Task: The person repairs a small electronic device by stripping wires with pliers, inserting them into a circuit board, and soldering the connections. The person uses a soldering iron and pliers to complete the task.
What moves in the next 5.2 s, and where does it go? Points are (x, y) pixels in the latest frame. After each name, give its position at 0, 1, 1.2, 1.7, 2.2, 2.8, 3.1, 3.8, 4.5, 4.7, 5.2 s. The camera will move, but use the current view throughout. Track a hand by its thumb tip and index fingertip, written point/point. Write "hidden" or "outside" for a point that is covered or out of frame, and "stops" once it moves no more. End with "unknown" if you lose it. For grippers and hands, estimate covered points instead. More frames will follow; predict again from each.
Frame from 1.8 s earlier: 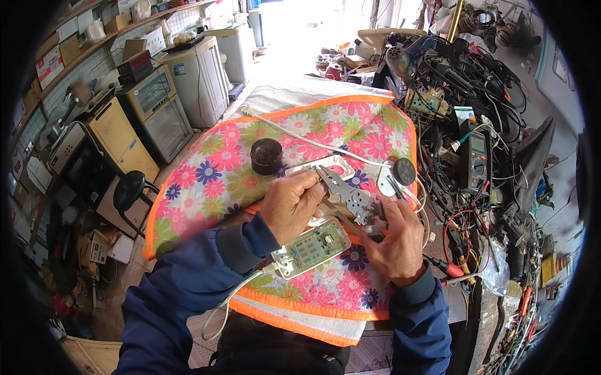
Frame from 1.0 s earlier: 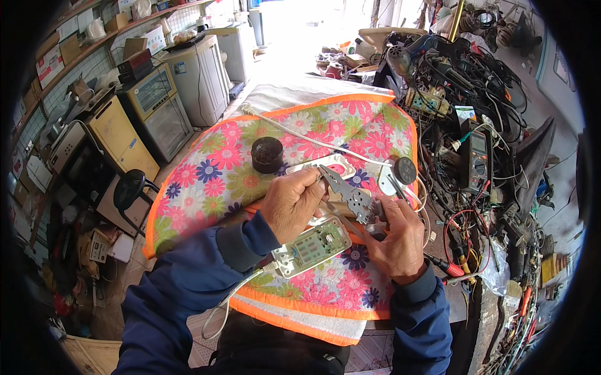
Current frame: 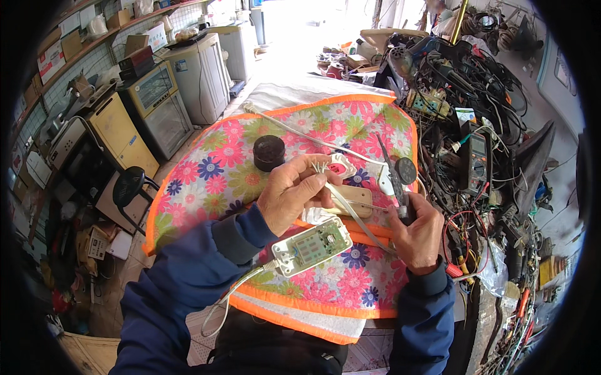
metal wire stripper pliers: (398, 187) (363, 200) (362, 201) stops
white cable with stripped wire ends: (340, 199) (326, 201) (327, 201) (327, 201) (334, 214) (334, 215) (334, 215) (327, 212) (334, 215) (339, 214) (334, 218)
left hand: (322, 173)/(330, 162) (323, 178)/(331, 172) (323, 180)/(330, 174) (324, 180)/(332, 177) (324, 182)/(329, 181) (323, 183)/(327, 180) (323, 183)/(326, 179) (329, 186)/(330, 179) (333, 190)/(333, 184) (331, 187)/(334, 183) (341, 197)/(334, 187)
right hand: (391, 212)/(403, 197) (374, 227)/(385, 196) (372, 226)/(385, 196) (374, 229)/(384, 200) (373, 231)/(382, 203) (373, 232)/(383, 205) (374, 231)/(383, 204) (372, 229)/(379, 209) (359, 239)/(363, 213) (361, 237)/(366, 212) (359, 237)/(368, 210)

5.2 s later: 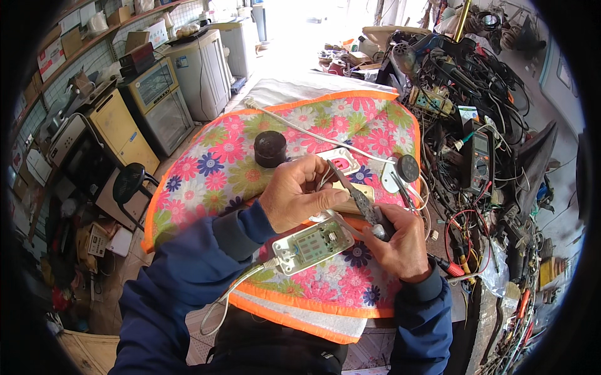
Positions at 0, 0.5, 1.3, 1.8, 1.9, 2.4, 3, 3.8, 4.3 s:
metal wire stripper pliers: (362, 202) (359, 204) (380, 189) (364, 194) stops
left hand: (343, 194)/(335, 184) (344, 194)/(321, 189) (323, 170)/(324, 162) (324, 175)/(331, 165) (325, 175)/(333, 167) (326, 175)/(332, 171) stops
right hand: (361, 235)/(369, 208) (363, 232)/(367, 210) (379, 218)/(393, 195) (374, 226)/(391, 190) (374, 226)/(391, 190) (373, 227)/(389, 191) (373, 227)/(388, 192) (373, 227)/(386, 199) (376, 226)/(385, 199)

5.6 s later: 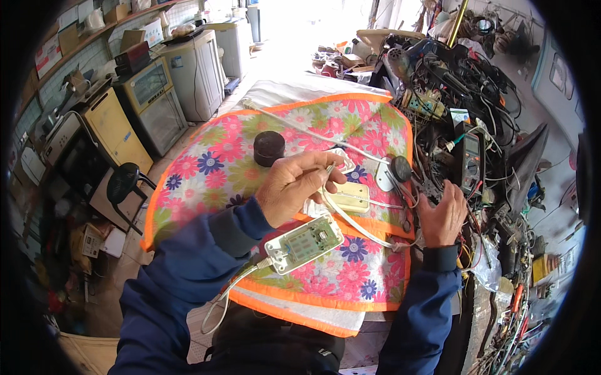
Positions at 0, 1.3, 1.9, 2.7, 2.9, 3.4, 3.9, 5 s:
white cable with stripped wire ends: (331, 201) (343, 196) (354, 200) (351, 216) (348, 216) (347, 213) (340, 225) (342, 232)
green circuit board in white casing: (307, 244) (307, 244) (307, 244) (322, 235) (320, 235) (318, 229) (315, 237) (317, 237)
left hand: (327, 173)/(341, 159) (328, 184)/(329, 186) (325, 211)/(316, 205) (319, 253)/(307, 220) (322, 251)/(315, 216) (322, 245)/(321, 209) (314, 255)/(323, 214) (314, 254)/(324, 217)
right hand: (428, 196)/(451, 182) (342, 203)/(336, 196) (363, 204)/(363, 211) (358, 219)/(363, 225) (356, 216)/(360, 223) (354, 213)/(357, 221) (349, 227)/(352, 235) (344, 224)/(347, 238)

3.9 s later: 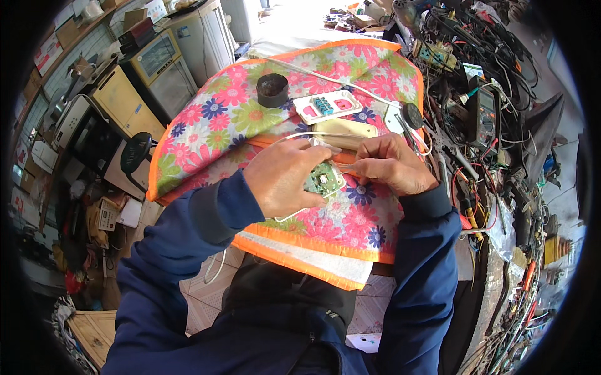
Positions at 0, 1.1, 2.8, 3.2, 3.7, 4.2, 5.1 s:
right hand: (355, 167)/(358, 177) (350, 165)/(354, 180) (342, 169)/(346, 181) (345, 169)/(345, 182) (344, 170)/(337, 176) (343, 174)/(339, 178) (350, 182)/(353, 182)

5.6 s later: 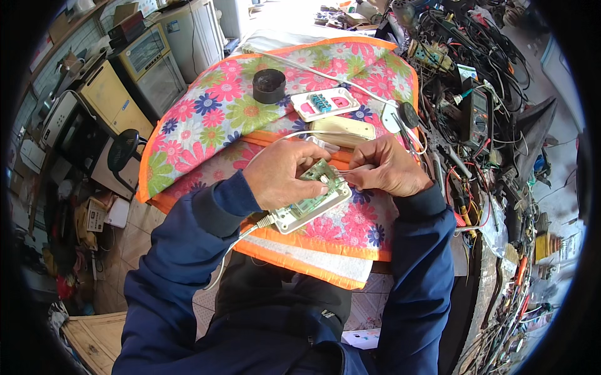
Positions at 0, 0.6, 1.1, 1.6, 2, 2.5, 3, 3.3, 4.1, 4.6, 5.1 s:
right hand: (345, 180)/(351, 179) (343, 178)/(347, 179) (343, 180)/(343, 178) (345, 184)/(345, 182) (346, 183)/(346, 181) (348, 180)/(350, 180) (343, 172)/(350, 178) (341, 173)/(343, 175) (339, 177)/(339, 177) (343, 183)/(335, 182) (342, 183)/(340, 183)

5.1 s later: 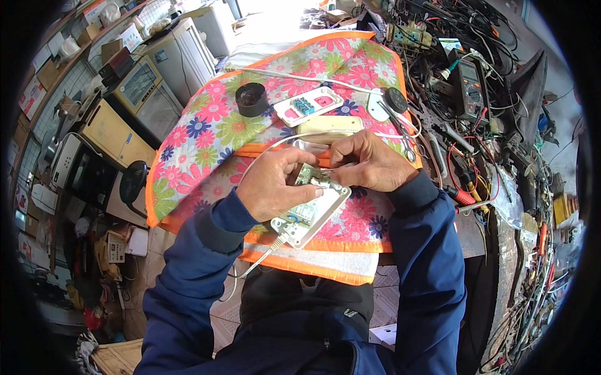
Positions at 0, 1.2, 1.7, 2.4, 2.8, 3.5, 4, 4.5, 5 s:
right hand: (336, 180)/(334, 181) (330, 179)/(334, 180) (329, 175)/(337, 179) (330, 178)/(337, 180) (327, 178)/(338, 181) (326, 179)/(329, 179) (327, 178)/(327, 176) (330, 182)/(318, 171) (330, 178)/(330, 175)

